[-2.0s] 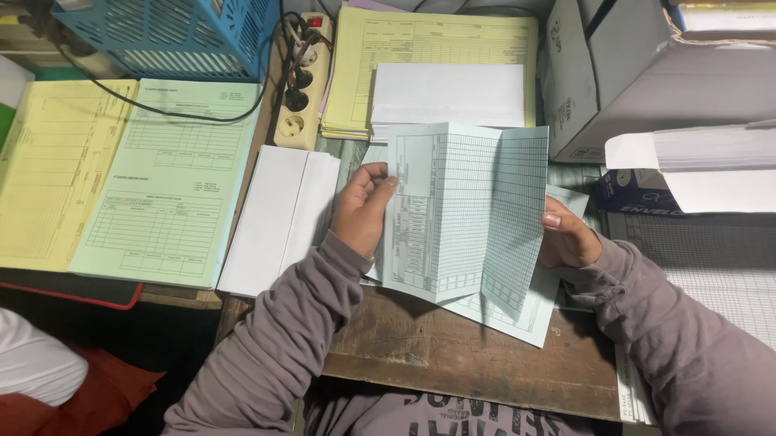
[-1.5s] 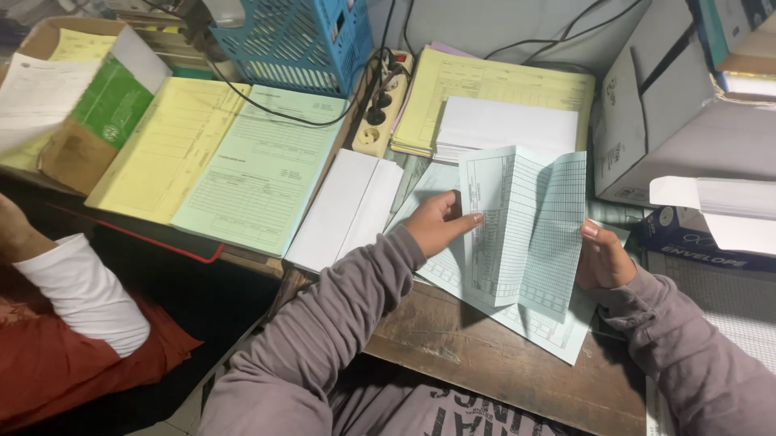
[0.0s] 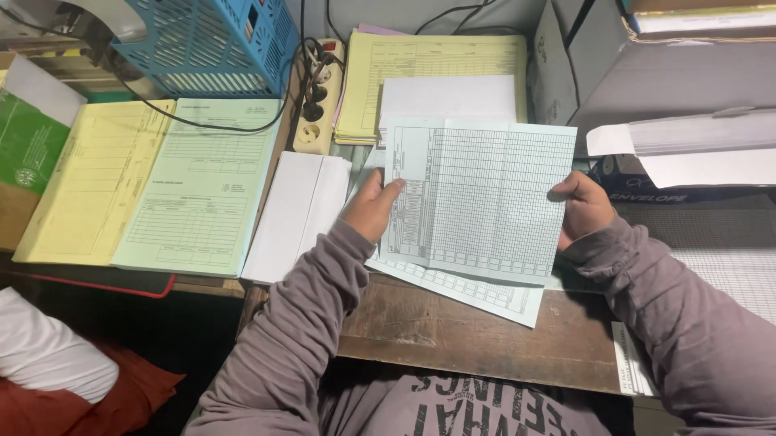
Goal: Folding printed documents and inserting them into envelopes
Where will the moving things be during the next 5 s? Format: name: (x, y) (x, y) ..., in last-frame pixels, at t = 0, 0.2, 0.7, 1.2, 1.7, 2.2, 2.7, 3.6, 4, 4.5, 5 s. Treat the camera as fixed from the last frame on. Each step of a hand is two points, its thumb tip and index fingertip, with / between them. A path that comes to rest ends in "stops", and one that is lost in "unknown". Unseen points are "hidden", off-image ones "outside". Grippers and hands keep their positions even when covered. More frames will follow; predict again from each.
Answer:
light blue creased grid form: (475, 200) (477, 199) (462, 196) (467, 203) (465, 226) (455, 226) (457, 223) (474, 232) stops
light blue flat grid form: (458, 242) (458, 242) (458, 242) (458, 242) (453, 237) (447, 233) (449, 229) hidden hidden hidden hidden
left hand: (387, 187)/(389, 175) (389, 184)/(385, 170) (389, 172)/(374, 160) (380, 187)/(361, 144) (379, 200)/(375, 153) (435, 234)/(424, 188) (425, 219)/(399, 167) (443, 240)/(426, 187) (437, 239)/(444, 198) (431, 218)/(408, 174) (416, 215)/(408, 176)
right hand: (543, 185)/(539, 190) (555, 183)/(544, 182) (532, 183)/(513, 147) (533, 198)/(530, 182) (536, 242)/(543, 171) (528, 236)/(526, 191) (525, 227)/(521, 195) (517, 223)/(511, 180) (512, 224)/(511, 183) (501, 224)/(499, 186) (485, 226)/(493, 186)

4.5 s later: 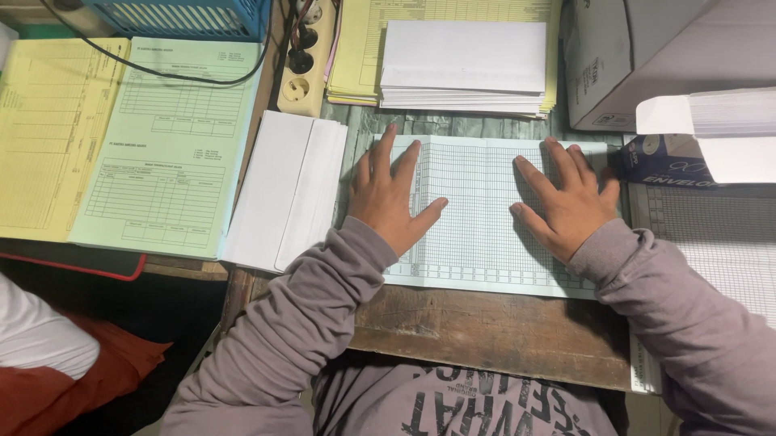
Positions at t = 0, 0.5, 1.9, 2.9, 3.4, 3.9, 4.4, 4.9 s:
left hand: (440, 199)/(416, 145) (422, 193)/(415, 147) (543, 288)/(502, 177) (462, 253)/(428, 172) (460, 250)/(427, 172) (461, 255)/(407, 174) (503, 243)/(473, 161) (469, 252)/(432, 159)
right hand: (519, 206)/(519, 161) (502, 209)/(513, 161) (500, 216)/(533, 155) (488, 231)/(492, 165) (487, 243)/(505, 171) (522, 229)/(550, 164) (523, 229)/(551, 165) (528, 230)/(553, 173)

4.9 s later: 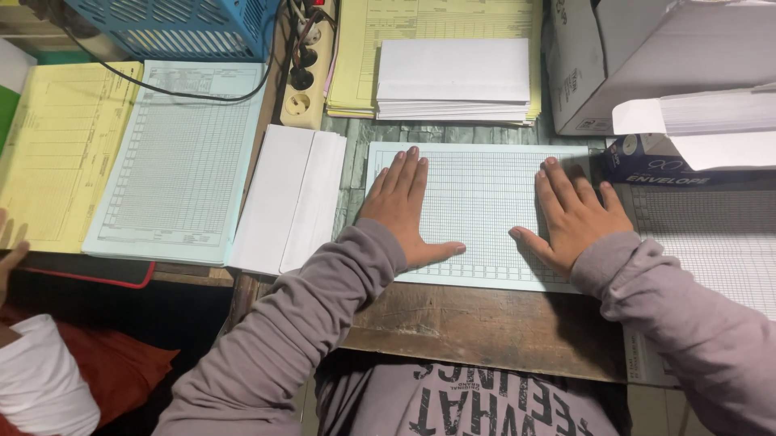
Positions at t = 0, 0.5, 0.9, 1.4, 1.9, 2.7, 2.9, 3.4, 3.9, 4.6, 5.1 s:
white envelope: (453, 70) (453, 70) (453, 70) (453, 70) (453, 70) (459, 75) (445, 93) (447, 145) (464, 136) (458, 128) (464, 122)
left hand: (463, 251)/(426, 165) (465, 260)/(438, 166) (466, 248)/(421, 165) (479, 257)/(455, 176) (475, 243)/(446, 175) (477, 188)/(447, 145) (431, 151)/(406, 128) (425, 164)/(424, 139) (407, 168)/(397, 138) (436, 151)/(425, 125) (427, 135)/(409, 132)
right hand: (519, 230)/(541, 176) (455, 220)/(466, 159) (485, 213)/(512, 154) (487, 212)/(518, 155) (493, 211)/(514, 157) (505, 126)/(492, 113) (467, 157)/(467, 155) (469, 146)/(463, 117) (504, 140)/(485, 122) (475, 134)/(467, 118) (480, 134)/(481, 123)

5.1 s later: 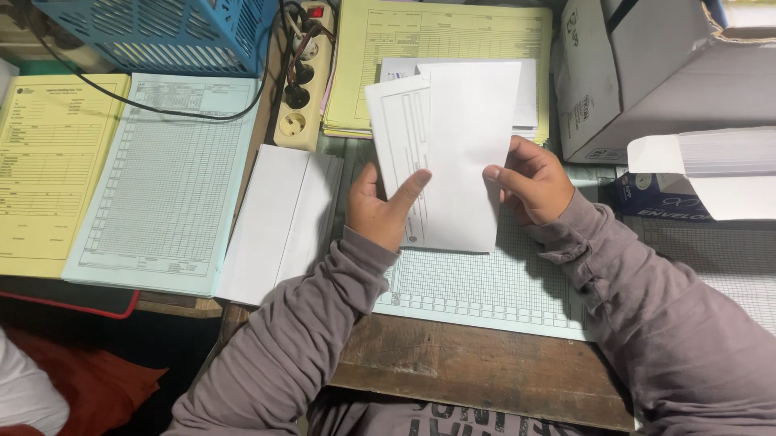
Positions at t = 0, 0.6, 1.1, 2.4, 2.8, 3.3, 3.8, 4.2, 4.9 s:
white envelope: (470, 157) (583, 125) (461, 174) (269, 187) (280, 228) (283, 223) (274, 230) stops
white printed form: (403, 151) (401, 170) (391, 134) (455, 171) (453, 174) (452, 179) (456, 177) (461, 175) (470, 194)
left hand: (430, 175)/(411, 168) (376, 169)/(326, 132) (438, 180)/(438, 192) (255, 243)/(235, 203) (322, 269)/(308, 241) (319, 252)/(284, 218) (457, 259)/(436, 194) (461, 197)/(421, 180) (459, 209)/(445, 215)
right hand: (487, 169)/(487, 156) (566, 128)/(545, 124) (499, 164)/(491, 174) (511, 155)/(487, 149) (512, 156)/(484, 152) (497, 165)/(478, 154) (488, 173)/(498, 148) (477, 205)/(488, 179) (492, 214)/(461, 169)

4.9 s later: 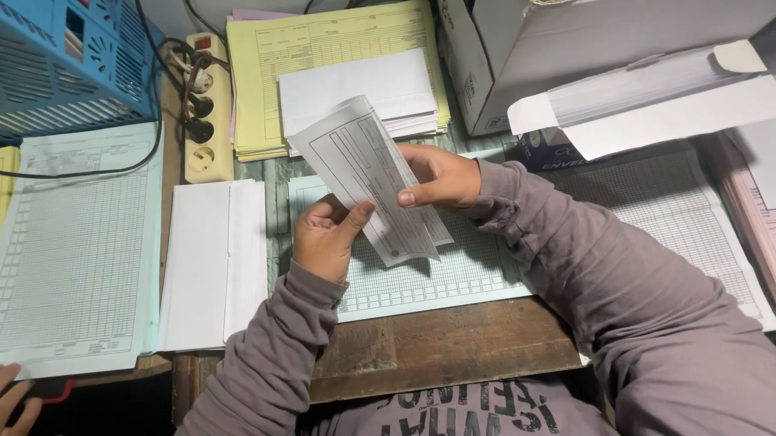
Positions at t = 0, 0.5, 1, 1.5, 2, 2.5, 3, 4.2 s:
white printed form: (373, 184) (371, 171) (367, 159) (340, 181) (392, 233) (400, 236) stops
left hand: (368, 200)/(359, 210) (342, 189)/(339, 193) (266, 194)/(261, 196) (231, 217)/(189, 207) (297, 254)/(290, 207) (293, 263)/(302, 235) (296, 263)/(304, 233) (322, 263)/(375, 215)
right hand: (393, 199)/(360, 163) (383, 195)/(371, 152) (452, 180)/(417, 162) (468, 143)/(464, 93) (492, 210)/(470, 144) (491, 214)/(470, 193) (497, 213)/(475, 188) (474, 223)/(447, 207)

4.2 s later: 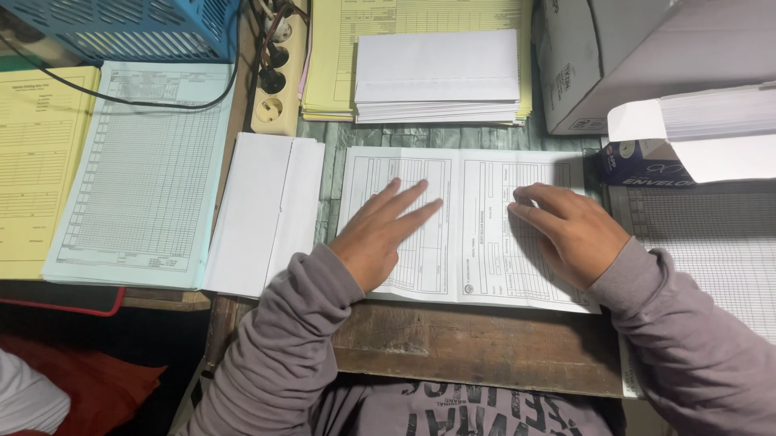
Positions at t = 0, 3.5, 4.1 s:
white envelope: (438, 67) (494, 195) (482, 192)
left hand: (373, 239)/(438, 200) (449, 200)/(460, 194) (440, 205)/(430, 166)
right hand: (537, 228)/(512, 206) (609, 191)/(609, 197) (518, 173)/(514, 147)

